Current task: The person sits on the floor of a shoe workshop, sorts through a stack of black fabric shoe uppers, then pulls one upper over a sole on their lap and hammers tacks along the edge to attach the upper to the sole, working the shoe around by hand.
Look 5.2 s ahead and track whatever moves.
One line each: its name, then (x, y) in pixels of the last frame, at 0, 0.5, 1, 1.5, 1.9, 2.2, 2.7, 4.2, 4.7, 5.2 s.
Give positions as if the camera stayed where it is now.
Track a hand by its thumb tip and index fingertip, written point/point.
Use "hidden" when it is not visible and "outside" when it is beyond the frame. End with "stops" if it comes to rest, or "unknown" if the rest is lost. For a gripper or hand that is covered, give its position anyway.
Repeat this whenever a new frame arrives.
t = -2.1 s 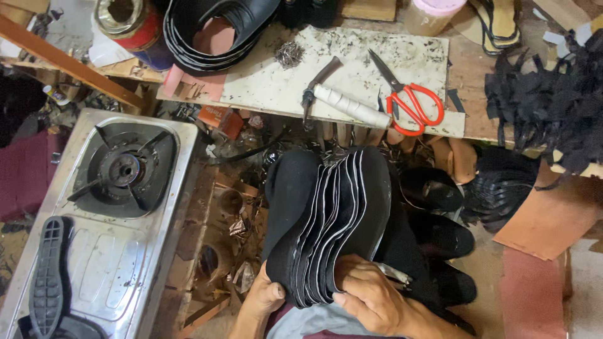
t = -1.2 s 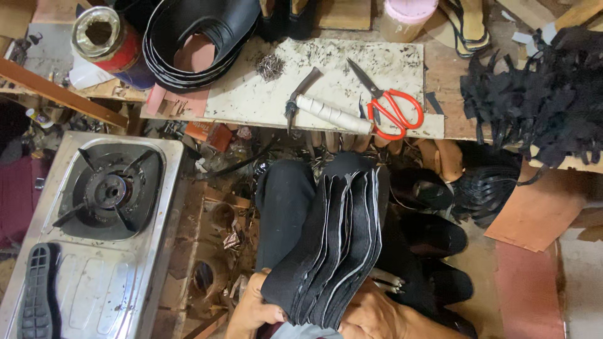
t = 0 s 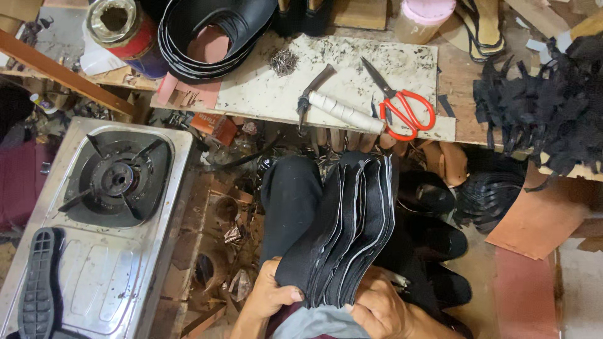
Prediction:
stack of black shoe uppers: (341, 235) (343, 232) (350, 231) (354, 230) (356, 226) (357, 224) (359, 219) (367, 220) stops
left hand: (300, 295)/(302, 288) (303, 288)/(311, 273) (311, 285)/(314, 276) (318, 280)/(319, 273) (318, 276)/(321, 268) (318, 272)/(327, 258) (317, 253)/(322, 241) (301, 252)/(320, 242) (301, 245)/(322, 240) (300, 246)/(320, 241)
right hand: (351, 308)/(336, 298) (351, 301)/(339, 288) (360, 298)/(350, 288) (362, 294)/(353, 283) (365, 289)/(359, 283) (367, 284)/(360, 278) (368, 277)/(358, 267) (364, 290)/(355, 277) stops

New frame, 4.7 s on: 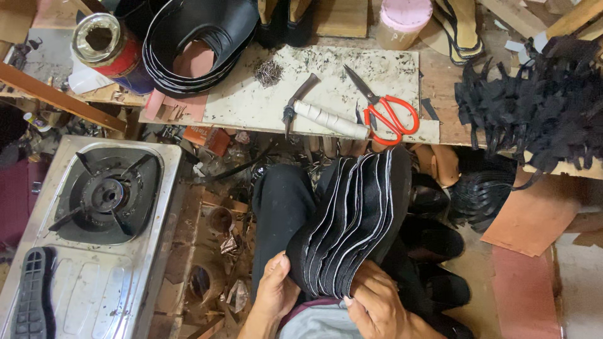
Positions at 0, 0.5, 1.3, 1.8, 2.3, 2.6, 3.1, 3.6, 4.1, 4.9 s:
stack of black shoe uppers: (351, 226) (350, 228) (302, 211) (334, 204) (360, 228) (340, 212) (344, 222) (359, 234) (360, 234) (370, 245)
black shoe upper with white edge: hidden hidden (412, 79) (363, 93) stops
black shoe upper with white edge: hidden hidden hidden hidden hidden outside outside outside (542, 306) (505, 244)
left hand: (284, 257)/(306, 250) (283, 258)/(303, 252) (252, 256)/(275, 242) (283, 251)/(302, 225) (300, 263)/(320, 247) (294, 239)/(311, 231) (307, 247)/(318, 233) (312, 261)/(327, 243) (311, 265)/(327, 243) (329, 274)/(346, 259)
right hand: (347, 297)/(338, 283) (345, 300)/(337, 285) (377, 151)/(377, 129) (337, 279)/(335, 259) (480, 309)/(479, 299) outside outside outside (556, 314)/(556, 305) (513, 246)/(516, 239)

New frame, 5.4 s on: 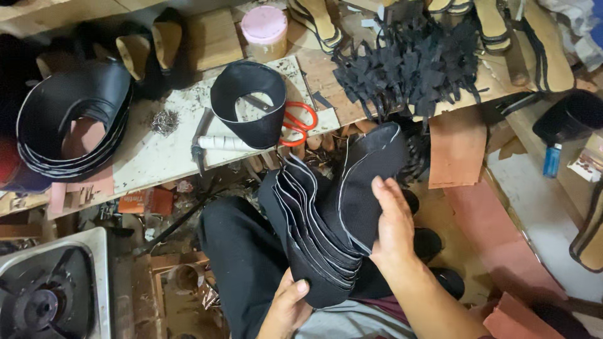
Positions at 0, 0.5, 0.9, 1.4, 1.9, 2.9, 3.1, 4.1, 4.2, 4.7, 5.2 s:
stack of black shoe uppers: (311, 235) (308, 224) (288, 231) (298, 219) (299, 222) (308, 268) (308, 269) (311, 282) (311, 283) (304, 238) (352, 234)
black shoe upper with white edge: (369, 188) (459, 152) (330, 230) (357, 222) (318, 190) (366, 256) (366, 261) hidden hidden hidden hidden
left hand: (302, 283)/(319, 256) (257, 264)/(286, 248) (251, 260)/(281, 244) (255, 257)/(285, 244) (261, 258)/(288, 245) (252, 328)/(266, 321) (253, 328)/(265, 320) (256, 330)/(269, 321) (256, 333)/(270, 322) (247, 322)/(270, 304) (308, 309)/(323, 275)
right hand: (382, 185)/(381, 179) (480, 153)/(467, 154) (388, 167)/(352, 165) (390, 186)/(367, 176) (300, 255)/(301, 234) (368, 230)/(354, 203) (361, 254)/(347, 206) (351, 259)/(339, 212) (348, 262)/(332, 212) (353, 285)/(356, 252) (347, 336)/(360, 290)

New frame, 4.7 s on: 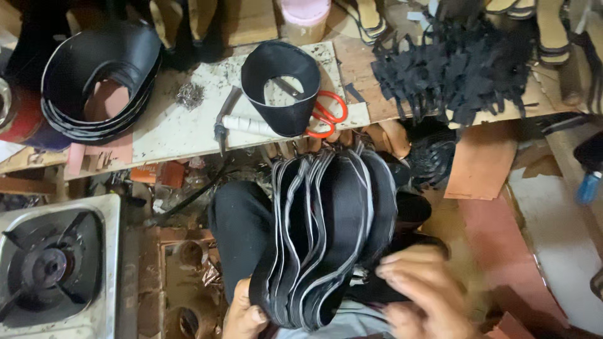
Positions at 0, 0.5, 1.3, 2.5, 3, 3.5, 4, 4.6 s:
stack of black shoe uppers: (320, 235) (372, 239) (513, 278) outside outside hidden hidden hidden
small white wrapped tool: hidden hidden (345, 297) (346, 297) (348, 298) (359, 280) (343, 256) (365, 62)
left hand: (261, 315)/(282, 298) (323, 310)/(338, 277) (334, 296)/(336, 281) (336, 292)/(341, 277) (341, 293)/(346, 273) (348, 283)/(349, 267) (328, 266)/(324, 248) (230, 220)/(227, 209)
right hand: (385, 300)/(392, 267) outside/(386, 304) (492, 331)/(523, 316) outside outside outside (367, 257)/(347, 241) (348, 67)/(357, 45)

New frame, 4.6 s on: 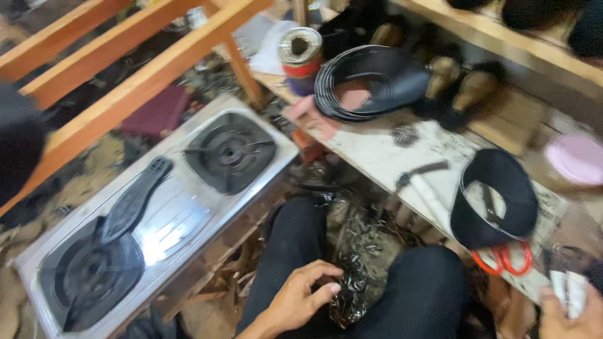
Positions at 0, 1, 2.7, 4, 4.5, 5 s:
small white wrapped tool: (568, 292) (527, 289) stops
wooden shoe last with insole: hidden hidden hidden (180, 115) (168, 107) (223, 132)
left hand: (335, 288)/(338, 275) (316, 289)/(318, 277) (297, 231)/(304, 218) (272, 218)/(270, 203) (266, 214)/(265, 203) (280, 224)/(282, 213)
right hand: (542, 275)/(574, 269) (401, 322)/(413, 310) (337, 27)/(363, 7) (182, 117)/(188, 101) (170, 108)/(180, 97) (233, 133)/(241, 121)

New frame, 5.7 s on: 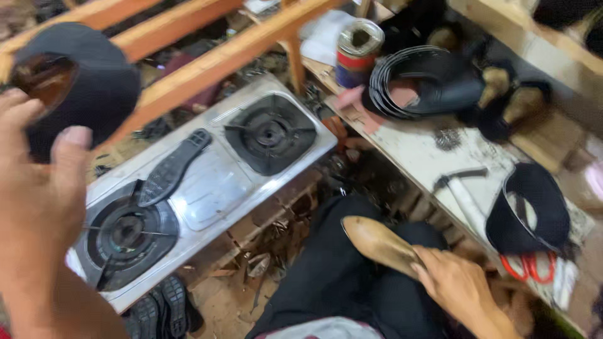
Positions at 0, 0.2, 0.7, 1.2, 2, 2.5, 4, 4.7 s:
wooden shoe last with insole: (384, 247) (390, 253) (414, 276) (414, 276) (409, 283) (404, 275) (392, 328) (419, 303)
black fabric shoe upper: (207, 108) (241, 116) (329, 239) (360, 297) (383, 267) (381, 261) (369, 308) (396, 297)
right hand: (419, 270)/(418, 247) (421, 285)/(429, 263) (390, 337)/(400, 313) outside (444, 324)/(457, 301) (439, 313)/(453, 296) outside (447, 328)/(468, 320)

